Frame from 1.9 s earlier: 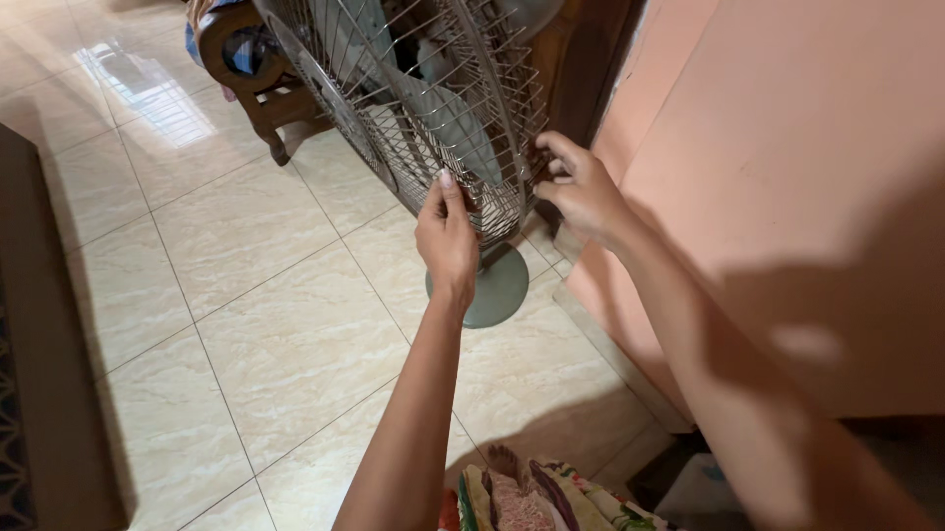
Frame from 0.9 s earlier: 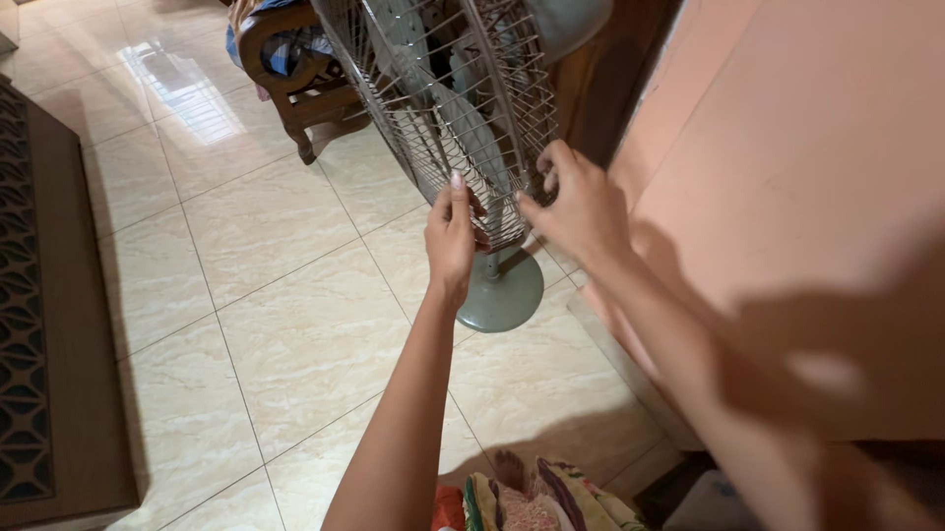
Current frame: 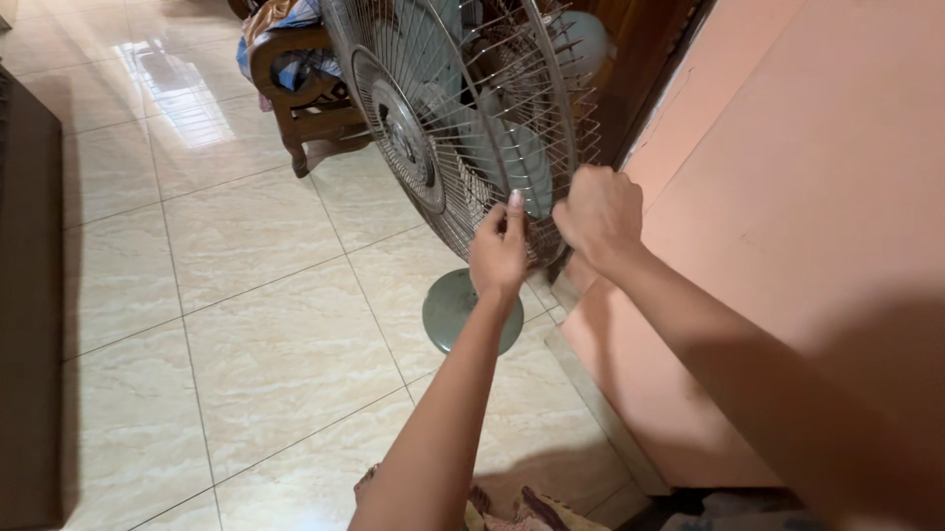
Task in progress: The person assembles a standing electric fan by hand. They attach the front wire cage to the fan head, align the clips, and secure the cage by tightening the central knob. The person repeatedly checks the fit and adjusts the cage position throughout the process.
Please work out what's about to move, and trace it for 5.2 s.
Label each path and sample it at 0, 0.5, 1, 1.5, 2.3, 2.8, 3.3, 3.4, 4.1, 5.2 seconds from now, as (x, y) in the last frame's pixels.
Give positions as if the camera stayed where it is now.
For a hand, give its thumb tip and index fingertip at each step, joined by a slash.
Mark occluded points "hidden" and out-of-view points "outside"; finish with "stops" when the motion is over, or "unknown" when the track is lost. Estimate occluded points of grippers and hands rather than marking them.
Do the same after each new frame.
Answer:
left hand: (516, 193)/(520, 223) (524, 187)/(517, 205) (522, 189)/(520, 209) (524, 193)/(525, 216) (525, 191)/(530, 218) (510, 211)/(500, 211) (561, 215)/(624, 130) (561, 225)/(623, 142) (574, 223)/(593, 156) (533, 200)/(492, 158)
right hand: (570, 204)/(581, 205) (577, 190)/(587, 186) (571, 206)/(592, 198) (598, 169)/(576, 205) (606, 174)/(572, 204) (607, 191)/(578, 191) (609, 195)/(593, 200) (607, 197)/(592, 198) (596, 203)/(595, 212) (611, 236)/(595, 230)

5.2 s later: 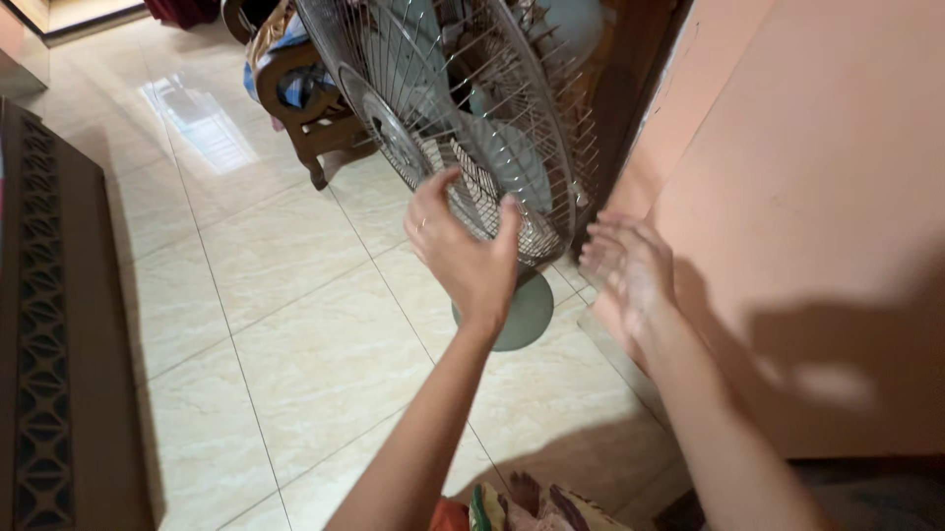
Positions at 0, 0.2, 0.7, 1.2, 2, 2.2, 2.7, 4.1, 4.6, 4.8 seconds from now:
round wire front fan cage: (440, 125) (440, 125) (414, 136) (407, 135) (405, 139) (406, 138) (412, 136) (380, 123) stops
grey-green pedestal fan: (487, 136) (487, 136) (455, 143) (442, 141) (439, 141) (445, 141) (451, 140) (433, 122) stops
left hand: (525, 203)/(476, 164) (523, 208)/(471, 192) (521, 194)/(470, 184) (517, 192)/(474, 181) (521, 194)/(475, 181) (510, 202)/(468, 187) (495, 198)/(463, 188) (499, 195)/(461, 182) stops
right hand: (619, 227)/(602, 221) (599, 195)/(586, 189) (571, 167)/(563, 179) (570, 177)/(568, 184) (584, 174)/(580, 180) (568, 199)/(571, 197) (538, 207)/(552, 184) (549, 184)/(554, 181) (547, 177)/(556, 175) (549, 176)/(560, 168)

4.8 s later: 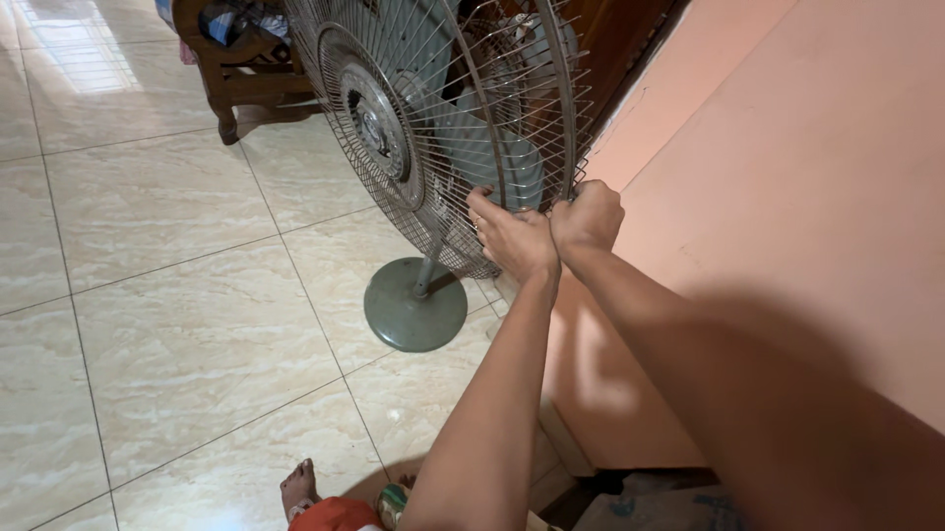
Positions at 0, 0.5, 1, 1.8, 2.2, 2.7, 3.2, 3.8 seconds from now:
round wire front fan cage: (422, 118) (429, 120) (431, 120) (435, 119) (440, 122) (421, 92) (404, 68) (389, 83)
grey-green pedestal fan: (458, 125) (464, 129) (465, 132) (460, 127) (462, 130) (450, 104) (427, 77) (414, 84)
left hand: (524, 214)/(484, 192) (524, 208)/(487, 189) (526, 209)/(486, 190) (528, 207)/(485, 188) (537, 198)/(493, 187) (541, 194)/(494, 176) (513, 207)/(485, 180) (501, 220)/(476, 202)
right hand: (564, 202)/(573, 197) (561, 217)/(576, 199) (578, 191)/(557, 223) (582, 173)/(574, 203) (590, 175)/(586, 202) (581, 174)/(577, 204) (576, 184)/(574, 206) (577, 173)/(574, 193)

